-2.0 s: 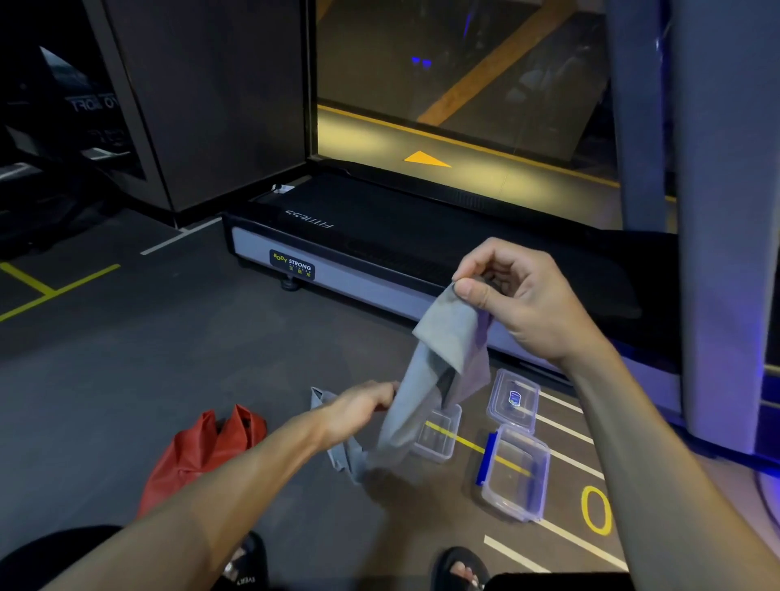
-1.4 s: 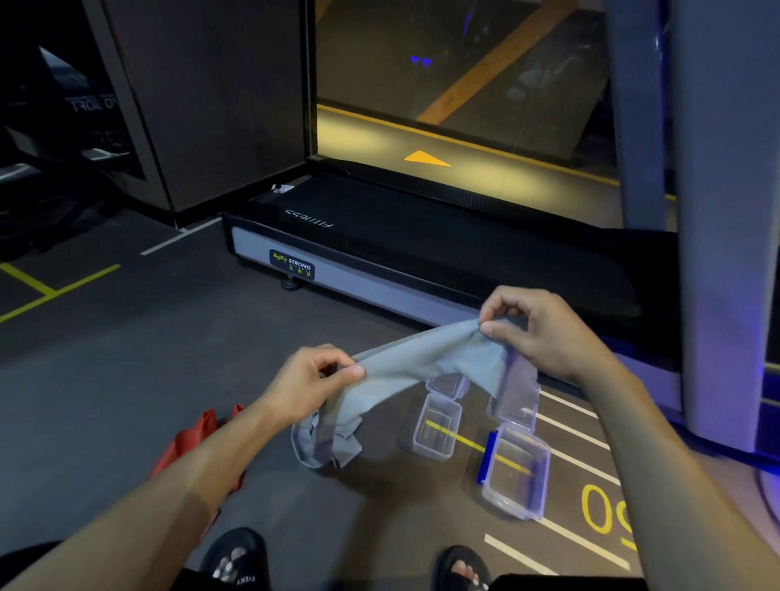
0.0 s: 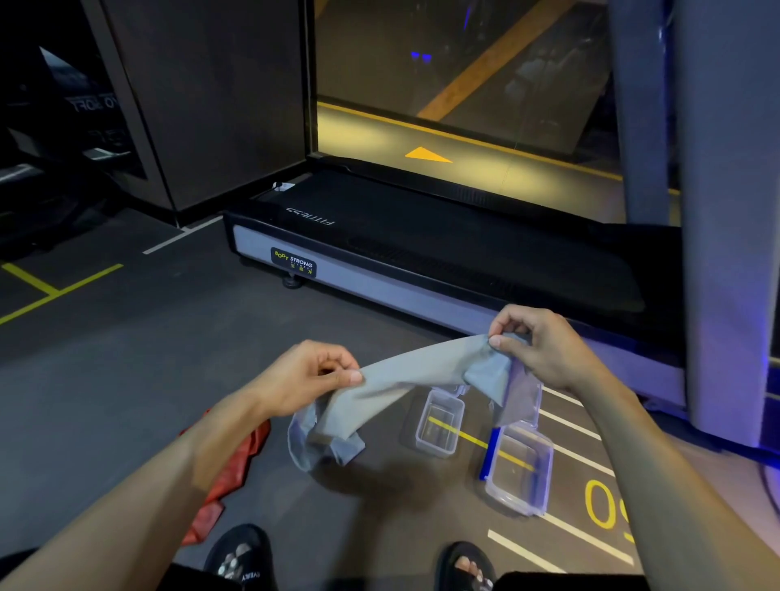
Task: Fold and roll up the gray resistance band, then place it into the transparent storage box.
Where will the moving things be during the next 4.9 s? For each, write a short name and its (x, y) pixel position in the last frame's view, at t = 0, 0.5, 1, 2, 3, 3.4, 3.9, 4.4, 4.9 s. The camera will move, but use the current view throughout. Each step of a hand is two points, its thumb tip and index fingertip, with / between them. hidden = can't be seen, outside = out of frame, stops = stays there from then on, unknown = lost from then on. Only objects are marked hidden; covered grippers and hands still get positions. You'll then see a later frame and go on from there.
gray resistance band: (408, 372) (406, 370) (401, 374) (347, 414) (360, 388) (366, 369) (376, 379) (370, 384) (370, 382)
left hand: (365, 377)/(358, 381) (359, 370)/(357, 376) (361, 353)/(351, 369) (386, 362)/(382, 379) (345, 369)/(355, 374) (359, 345)/(365, 344) (349, 368)/(356, 366) (328, 364)/(344, 366) (359, 408)/(368, 363)
right hand: (489, 341)/(492, 342) (490, 345)/(493, 345) (496, 353)/(501, 356) (384, 380)/(384, 377) (377, 353)/(379, 351) (378, 340)/(380, 338) (396, 342)/(398, 339) (383, 356)/(385, 353) (383, 351)/(384, 349)

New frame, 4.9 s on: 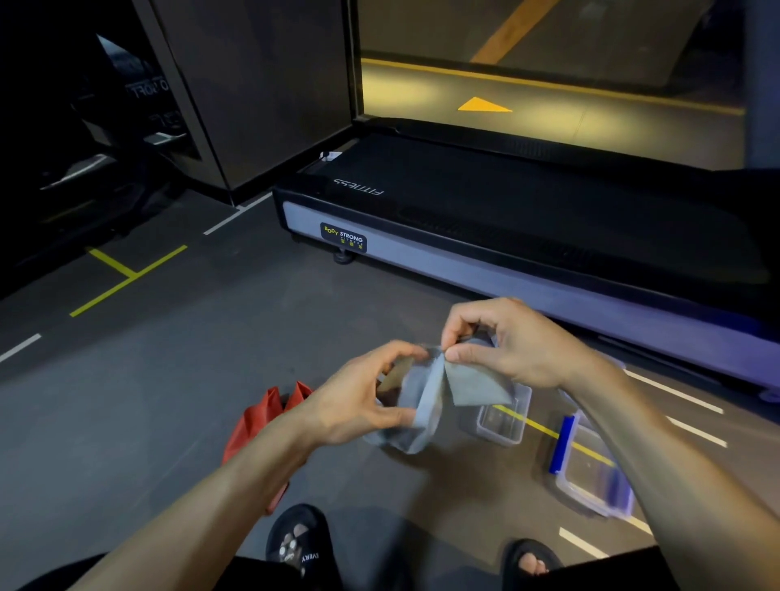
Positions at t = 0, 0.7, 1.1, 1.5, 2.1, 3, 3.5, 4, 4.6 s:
gray resistance band: (433, 390) (428, 382) (432, 369) (433, 361) (435, 361) (440, 363) (442, 348) (450, 358) (451, 347)
left hand: (420, 417)/(429, 365) (407, 396)/(393, 406) (408, 411)/(382, 427) (415, 402)/(409, 380) (397, 377)/(388, 377) (393, 389)/(402, 396) (389, 375)/(396, 381) (397, 380)/(388, 385) (392, 376)/(372, 386)
right hand: (448, 355)/(449, 353) (436, 343)/(439, 341) (436, 331)/(439, 327) (437, 320)/(440, 314) (437, 315)/(439, 310) (443, 313)/(444, 307) (473, 312)/(475, 308) stops

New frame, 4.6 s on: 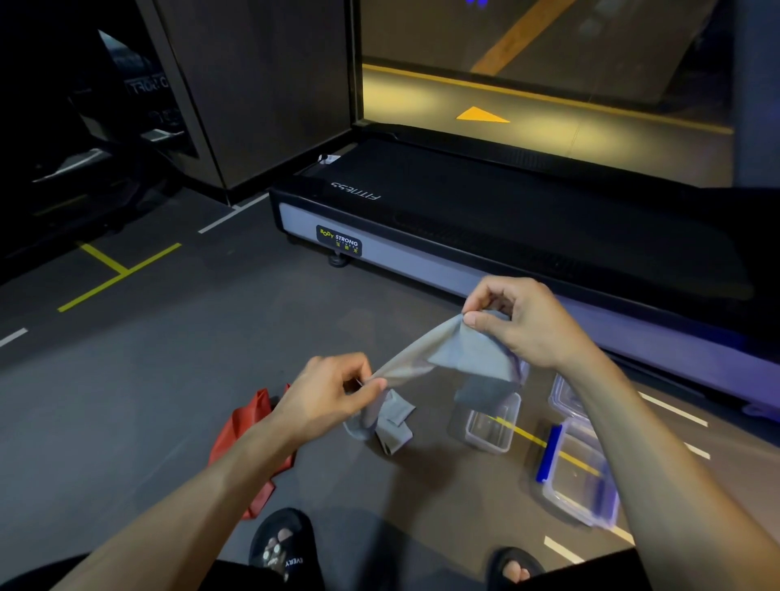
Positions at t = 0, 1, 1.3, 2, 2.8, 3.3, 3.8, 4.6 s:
gray resistance band: (441, 353) (442, 356) (442, 356) (436, 370) (442, 364) (451, 351) stops
left hand: (382, 381)/(361, 391) (386, 382)/(378, 381) (382, 380)/(377, 389) (384, 384)/(385, 392) (385, 410)/(399, 419) (385, 391)/(379, 403) (366, 381)/(355, 393) (376, 373)/(377, 381)
right hand: (464, 320)/(467, 318) (468, 320)/(471, 319) (467, 321)/(470, 321) (462, 319)/(465, 319) (466, 312)/(469, 310) (481, 316)/(483, 317) (476, 318)/(478, 319) (483, 316)/(485, 317)

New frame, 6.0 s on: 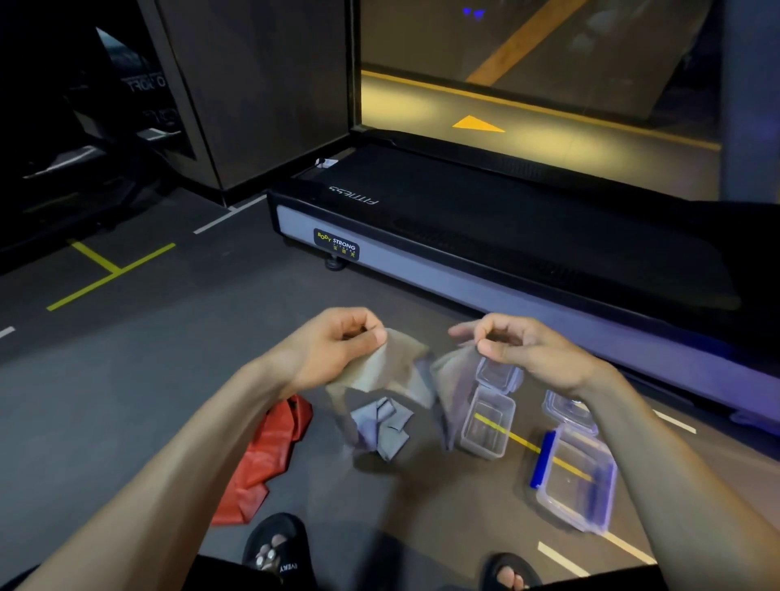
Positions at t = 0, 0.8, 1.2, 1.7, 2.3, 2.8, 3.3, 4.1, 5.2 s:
gray resistance band: (412, 375) (394, 407) (396, 401) (400, 373) (405, 388) (413, 377) (414, 396) (426, 397) (423, 388)
left hand: (386, 333)/(383, 348) (403, 360)/(397, 371) (402, 363)/(392, 374) (378, 365)/(369, 358) (369, 365)/(361, 360) (371, 360)/(382, 354) (397, 392)/(394, 364) (397, 382)/(391, 386) (392, 385)/(373, 373)
right hand: (475, 348)/(478, 351) (404, 361)/(403, 360) (405, 354)/(407, 351) (407, 331)/(412, 328) (423, 335)/(426, 332) (413, 342)/(415, 340) (419, 339)/(419, 338) (445, 354)/(449, 353) (458, 353)/(461, 353)

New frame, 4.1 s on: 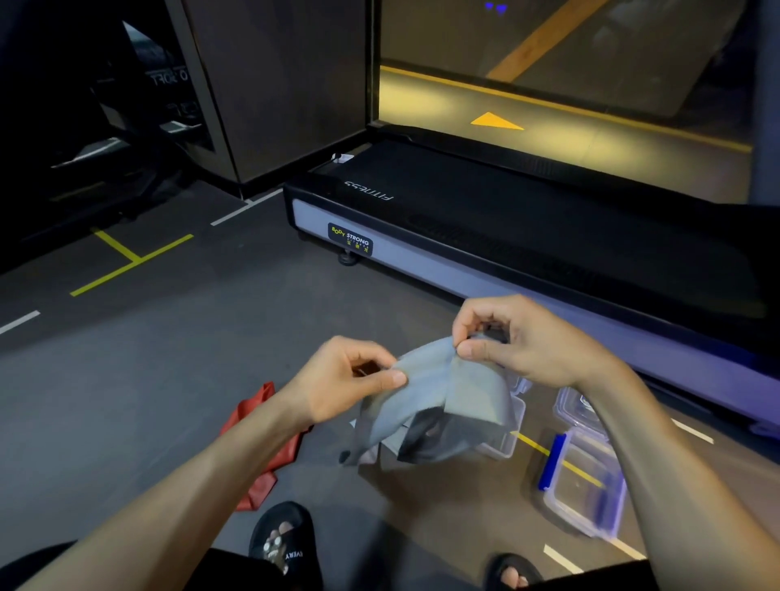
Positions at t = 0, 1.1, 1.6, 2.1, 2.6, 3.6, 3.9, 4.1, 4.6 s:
gray resistance band: (436, 392) (433, 383) (422, 391) (400, 422) (384, 402) (409, 396) (404, 399) (403, 401) (399, 408)
left hand: (407, 377)/(401, 380) (402, 379)/(383, 367) (395, 373)/(392, 382) (403, 377)/(389, 383) (400, 362)/(392, 368) (387, 381)/(376, 388) (385, 380)/(373, 386) (384, 375)/(375, 384) (396, 373)/(381, 386)
right hand: (457, 350)/(461, 349) (469, 349)/(472, 350) (465, 359)/(467, 359) (427, 360)/(428, 362) (405, 367)/(406, 367) (421, 358)/(425, 358) (424, 358)/(428, 358) (425, 356)/(428, 356) (415, 361)/(416, 363)

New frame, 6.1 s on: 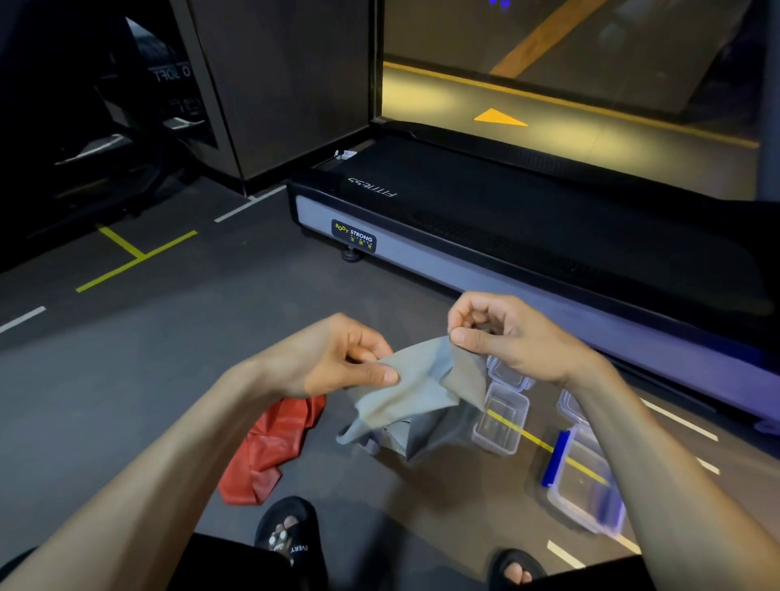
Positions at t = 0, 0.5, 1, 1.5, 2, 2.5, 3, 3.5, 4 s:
gray resistance band: (420, 388) (421, 383) (392, 407) (407, 399) (434, 383) (435, 385) (408, 408) (398, 407) (425, 365)
left hand: (399, 377)/(391, 381) (396, 366)/(392, 382) (409, 365)/(382, 376) (408, 369)/(374, 383) (407, 371)/(397, 373) (405, 365)/(401, 371) (415, 372)/(397, 383) (404, 363)/(375, 372) (391, 366)/(374, 367)
right hand: (450, 337)/(453, 338) (451, 338)/(454, 340) (404, 355)/(406, 354) (409, 356)/(414, 356) (455, 328)/(455, 332) (456, 334)/(459, 337) (446, 341)/(445, 345) (413, 353)/(418, 355) (458, 340)/(465, 344)

